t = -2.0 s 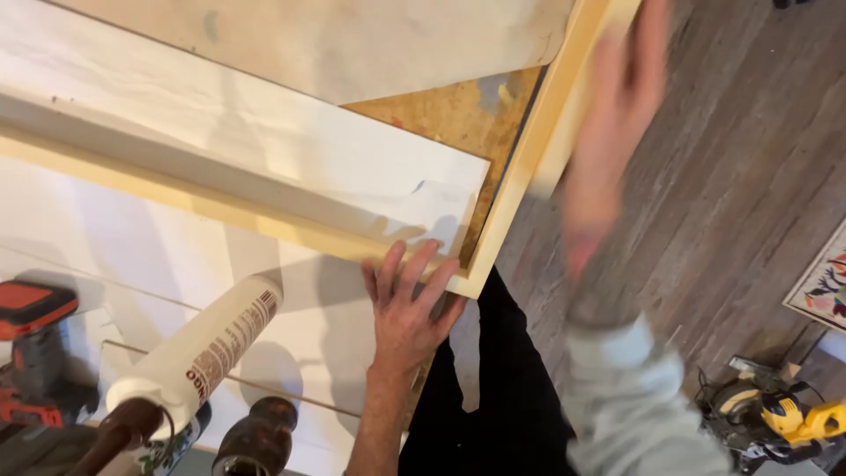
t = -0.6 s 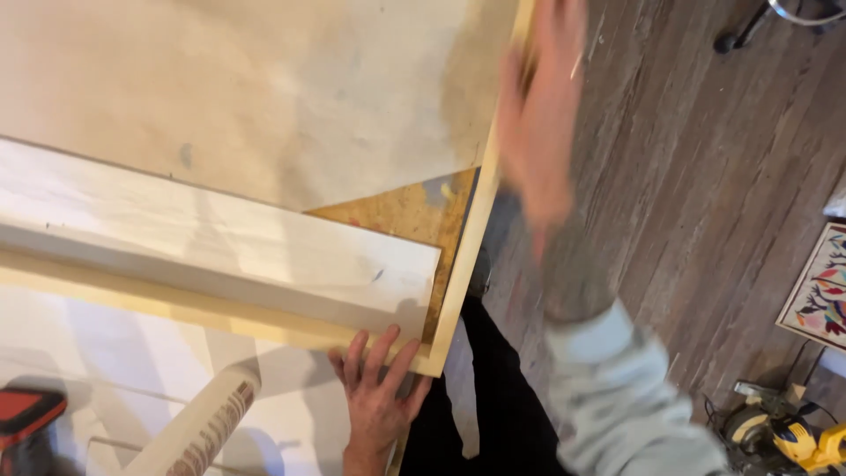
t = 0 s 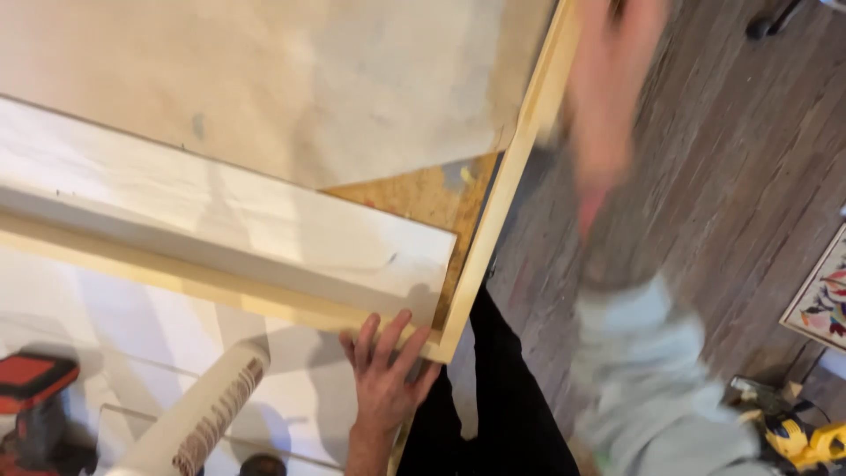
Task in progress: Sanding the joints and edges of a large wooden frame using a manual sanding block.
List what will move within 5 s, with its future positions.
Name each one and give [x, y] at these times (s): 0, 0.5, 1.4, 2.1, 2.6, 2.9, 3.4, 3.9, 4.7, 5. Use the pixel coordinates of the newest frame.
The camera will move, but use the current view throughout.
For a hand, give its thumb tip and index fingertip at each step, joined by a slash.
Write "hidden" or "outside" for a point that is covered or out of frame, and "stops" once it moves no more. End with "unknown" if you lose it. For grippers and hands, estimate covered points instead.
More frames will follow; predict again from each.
wooden sanding block: [564, 66] [580, 33] [541, 105] [557, 103] [560, 87] [583, 40] [594, 33] outside [574, 92] outside
large wooden frame: [498, 212] [503, 200] [470, 225] [524, 137] [519, 151] [533, 136] [554, 70] [569, 45] outside outside
left hand: [435, 359]/[425, 331] [436, 364]/[423, 337] [399, 374]/[400, 338] [523, 89]/[538, 35] [519, 99]/[536, 43] [517, 108]/[534, 62] [521, 119]/[536, 68] [525, 126]/[542, 66] [518, 144]/[537, 75] [515, 154]/[530, 97]
right hand: outside [591, 6]/outside [513, 138]/[550, 71] [554, 111]/[596, 52] [547, 106]/[589, 43] [557, 80]/[602, 9] [586, 49]/outside outside [558, 131]/[594, 67] outside

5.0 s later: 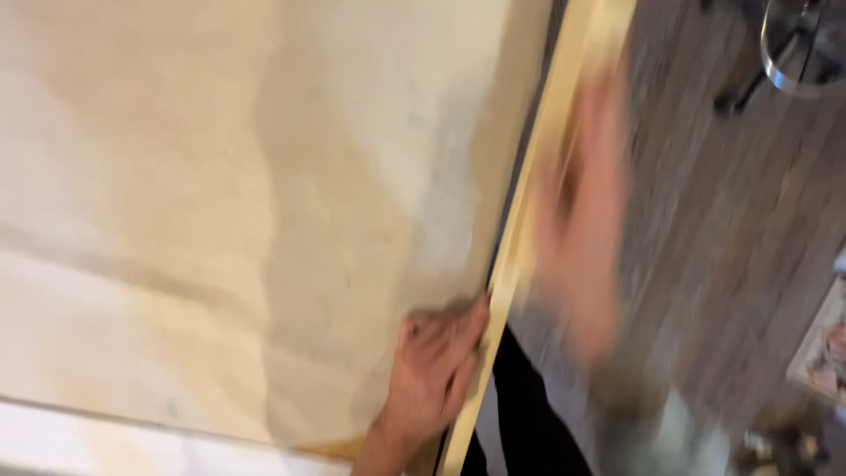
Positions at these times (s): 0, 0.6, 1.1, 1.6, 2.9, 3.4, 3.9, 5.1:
wooden sanding block: [568, 145] [533, 281] [524, 287] [531, 242] [560, 189] [556, 233] [567, 127] [557, 157]
large wooden frame: [529, 198] [563, 104] [567, 101] [574, 78] hidden [565, 111] [583, 14] outside
left hand: [473, 351]/[482, 302] [471, 369]/[476, 329] [465, 368]/[474, 336] [463, 362]/[471, 334] unknown
right hand: [551, 163]/[595, 99] [542, 265]/[580, 200] [520, 285]/[555, 229] [531, 232]/[561, 169] [545, 189]/[599, 127] [523, 201]/[560, 145] [552, 82]/outside [555, 177]/[602, 113]

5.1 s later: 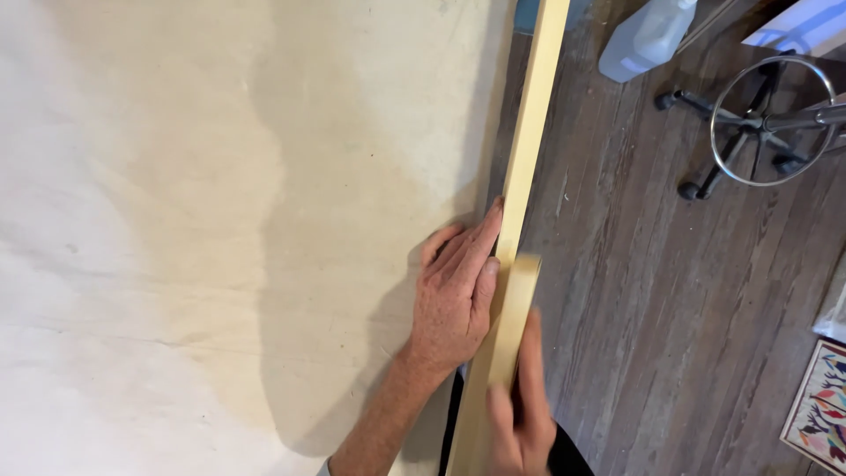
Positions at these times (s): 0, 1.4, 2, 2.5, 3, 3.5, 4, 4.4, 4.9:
wooden sanding block: [502, 364] [564, 147] [528, 244] [530, 210] [550, 197] [518, 250] [484, 336] [557, 337] [622, 338]
large wooden frame: [524, 165] [537, 115] [541, 102] [527, 158] [530, 135] [535, 118] [521, 160] [521, 181] [544, 172]
left hand: [489, 260]/[494, 209] [486, 286]/[497, 241] [481, 311]/[488, 268] [470, 344]/[472, 329] [475, 339]/[469, 319] [472, 321]/[479, 280] [477, 317]/[483, 284] [465, 298]/[478, 260] [477, 311]/[489, 267]
right hand: [501, 383]/[538, 323] [558, 159]/[591, 87] [520, 261]/[547, 199] [539, 183]/[569, 110] [550, 186]/[573, 130] [535, 213]/[550, 149] [501, 350]/[494, 324] unknown

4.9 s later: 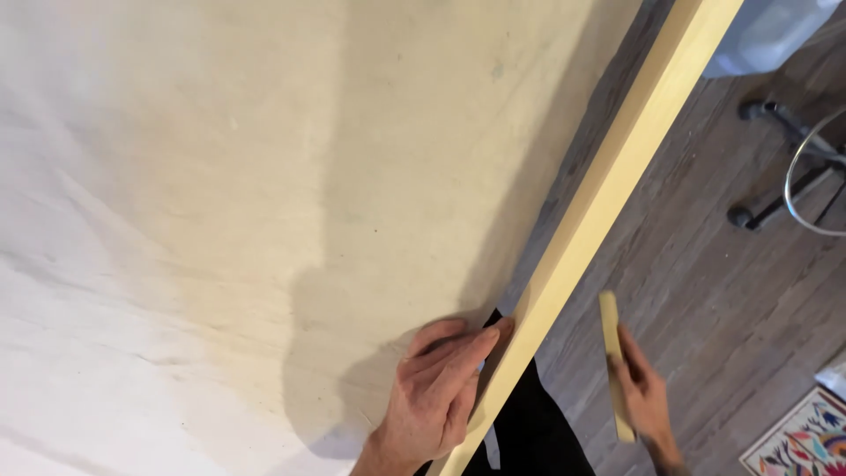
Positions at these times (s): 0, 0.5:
large wooden frame: [582, 231] [582, 186]
left hand: [468, 364]/[491, 328] [560, 318]/[530, 229]

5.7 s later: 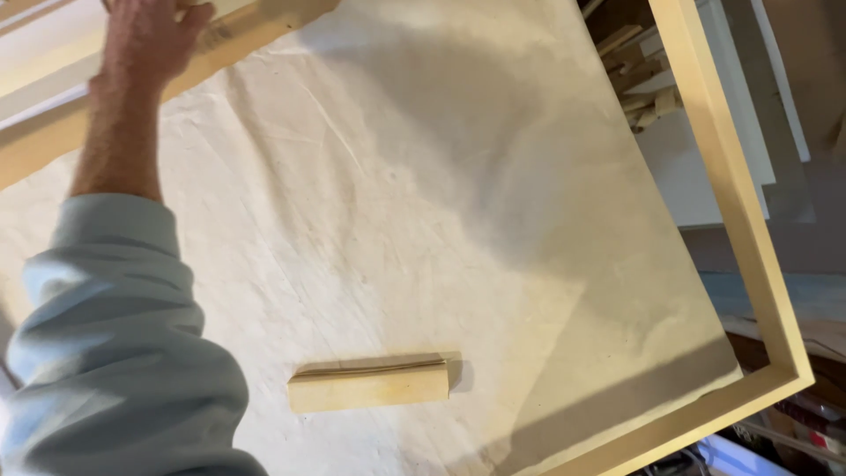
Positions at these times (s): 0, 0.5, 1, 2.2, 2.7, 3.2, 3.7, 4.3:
wooden sanding block: [370, 387] [370, 387] [370, 387] [775, 341] outside [754, 321] [684, 280] [694, 255]
large wooden frame: [740, 218] outside outside outside outside outside outside outside

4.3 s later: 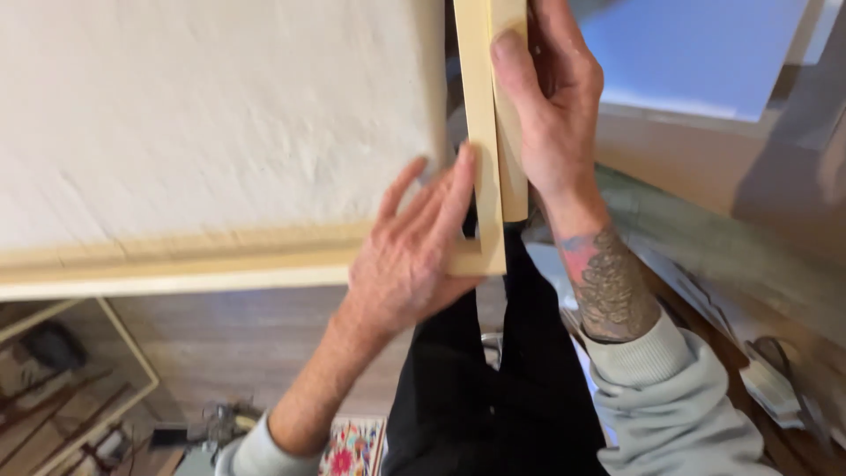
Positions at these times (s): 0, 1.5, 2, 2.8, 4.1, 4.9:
wooden sanding block: [510, 99] [488, 272] [476, 255] [496, 292] [547, 149] [490, 81]
large wooden frame: [481, 132] [532, 142] [544, 129] [551, 138] [211, 311] [501, 150]
left hand: [479, 282]/[457, 149] [500, 265]/[480, 156] [511, 263]/[492, 151] [513, 265]/[487, 162] [466, 274]/[428, 183] [498, 277]/[465, 159]
right hand: [497, 83]/[521, 4] [530, 277]/[544, 230] [527, 268]/[546, 225] [537, 279]/[555, 214] [487, 202]/[511, 127] [502, 134]/[527, 54]

